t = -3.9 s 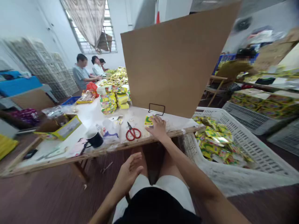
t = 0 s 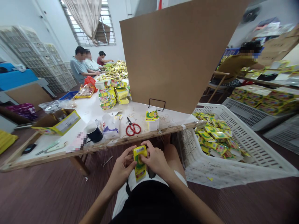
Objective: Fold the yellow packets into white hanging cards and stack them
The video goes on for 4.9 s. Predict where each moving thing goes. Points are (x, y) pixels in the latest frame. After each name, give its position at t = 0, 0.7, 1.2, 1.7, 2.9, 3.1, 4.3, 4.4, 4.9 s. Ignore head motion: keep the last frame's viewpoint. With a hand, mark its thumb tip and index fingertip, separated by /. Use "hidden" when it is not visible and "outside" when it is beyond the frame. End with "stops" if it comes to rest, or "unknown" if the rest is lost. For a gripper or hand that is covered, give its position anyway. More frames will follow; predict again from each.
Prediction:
yellow-green printed carton: (151, 115) (151, 115) (151, 115) (151, 116) (128, 154) (129, 154) (139, 167) (139, 167) (143, 168)
left hand: (139, 162)/(136, 147) (136, 156)/(137, 149) (139, 159)/(140, 152) (140, 161)/(141, 154) (128, 151)/(132, 148) (130, 151)/(132, 148) (139, 165)/(134, 156) (138, 164)/(134, 155) (138, 162)/(136, 150)
right hand: (142, 156)/(142, 147) (146, 150)/(144, 148) (147, 122)/(149, 117) (150, 121)/(151, 122) (135, 155)/(137, 144) (135, 155)/(135, 149) (143, 152)/(143, 154) (143, 151)/(143, 153) (146, 151)/(143, 152)

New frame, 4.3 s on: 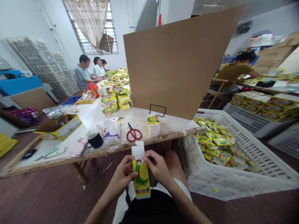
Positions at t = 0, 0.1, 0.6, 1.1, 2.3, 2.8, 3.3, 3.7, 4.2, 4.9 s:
left hand: (140, 173)/(135, 163) (140, 172)/(135, 162) (139, 170)/(137, 157) (141, 169)/(138, 157) (142, 168)/(140, 158) (141, 168)/(139, 156) (140, 170)/(138, 158) (138, 164)/(140, 159) (141, 167)/(139, 153) (141, 169)/(142, 159)
right hand: (144, 159)/(144, 161) (145, 158)/(144, 159) (147, 158)/(144, 158) (144, 166)/(142, 157) (144, 169)/(142, 157) (145, 164)/(142, 155) (143, 159)/(140, 156) (142, 162)/(139, 158) (145, 159)/(142, 156) (155, 125)/(157, 119)

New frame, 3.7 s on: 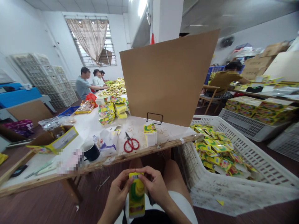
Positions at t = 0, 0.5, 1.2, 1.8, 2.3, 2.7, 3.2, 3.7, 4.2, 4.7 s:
yellow-green printed carton: (137, 194) (138, 187) hidden hidden hidden hidden hidden hidden hidden hidden
yellow-green printed carton: (149, 128) (149, 128) (149, 128) (139, 140) (119, 171) (127, 174) (130, 170) (134, 188) (135, 188) (133, 184)
left hand: (134, 177)/(136, 171) (136, 180)/(135, 164) (137, 182)/(139, 172) (127, 173)/(132, 167) (115, 167)/(126, 166) (125, 172)/(129, 166) (128, 173)/(120, 159) (130, 184)/(129, 168) (132, 183)/(131, 167) (131, 182)/(131, 165)
right hand: (138, 175)/(135, 171) (141, 171)/(138, 168) (151, 134)/(154, 128) (141, 148)/(139, 151) (123, 188)/(122, 184) (131, 168)/(128, 169) (134, 169)/(133, 169) (137, 173)/(135, 172) (139, 170)/(136, 169) (136, 177)/(134, 165)

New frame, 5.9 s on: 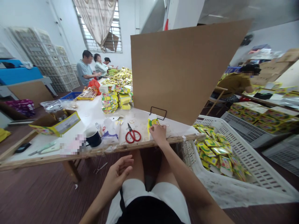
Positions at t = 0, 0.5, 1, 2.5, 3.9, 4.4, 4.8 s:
yellow-green printed carton: (153, 124) (124, 159) (130, 162) (136, 171) hidden hidden hidden
yellow-green printed carton: hidden (153, 123) (153, 123) (153, 123) (153, 123) (142, 137) (124, 157)
left hand: (133, 166)/(133, 156) (118, 152)/(130, 152) (127, 159)/(130, 152) (134, 169)/(133, 155) (139, 169)/(136, 154) (132, 160)/(138, 156) (120, 155)/(130, 151)
right hand: (150, 127)/(150, 128) (123, 182)/(122, 183) (133, 160)/(133, 154) (140, 163)/(138, 155) (155, 128)/(157, 124) (148, 142)/(146, 143) (131, 178)/(128, 180)

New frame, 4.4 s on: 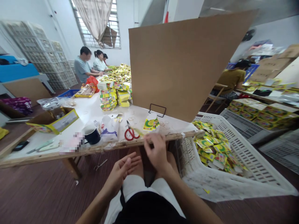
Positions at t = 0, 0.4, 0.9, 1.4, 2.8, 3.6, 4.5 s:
yellow-green printed carton: (141, 134) (123, 154) (133, 157) (130, 160) (139, 167) (137, 169) hidden
left hand: (130, 156)/(137, 153) (119, 152)/(129, 148) (131, 158)/(136, 154) (129, 156)/(131, 152) (137, 168)/(131, 148) (136, 166)/(136, 152) (140, 165)/(138, 151)
right hand: (147, 139)/(145, 140) (129, 175)/(127, 176) (136, 153)/(134, 152) (137, 155)/(135, 155) (143, 155)/(143, 144) (139, 163)/(138, 152) (151, 131)/(153, 123)

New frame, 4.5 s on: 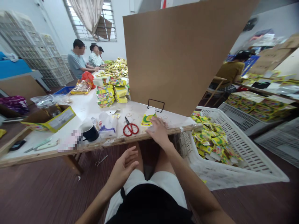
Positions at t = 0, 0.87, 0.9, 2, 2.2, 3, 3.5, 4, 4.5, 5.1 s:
yellow-green printed carton: (148, 120) (136, 125) (131, 131) (128, 155) (129, 155) (134, 165) (134, 164) (133, 165) (200, 129) hidden
yellow-green printed carton: hidden (149, 119) (149, 119) (149, 119) (149, 119) (149, 119) (149, 119) (149, 119) (149, 119) (140, 125)
left hand: (138, 162)/(136, 148) (123, 150)/(131, 147) (120, 148)/(130, 145) (127, 154)/(129, 149) (128, 154)/(128, 149) (132, 163)/(128, 144) (132, 161)/(132, 147) (131, 162)/(129, 149) (135, 160)/(132, 146) (128, 152)/(132, 146)
right hand: (149, 128)/(151, 120) (143, 135)/(138, 134) (139, 142)/(134, 141) (133, 151)/(130, 149) (133, 151)/(132, 153) (139, 150)/(137, 140) (139, 157)/(136, 147) (136, 155)/(132, 148) (162, 124)/(165, 118) (146, 136)/(140, 130)

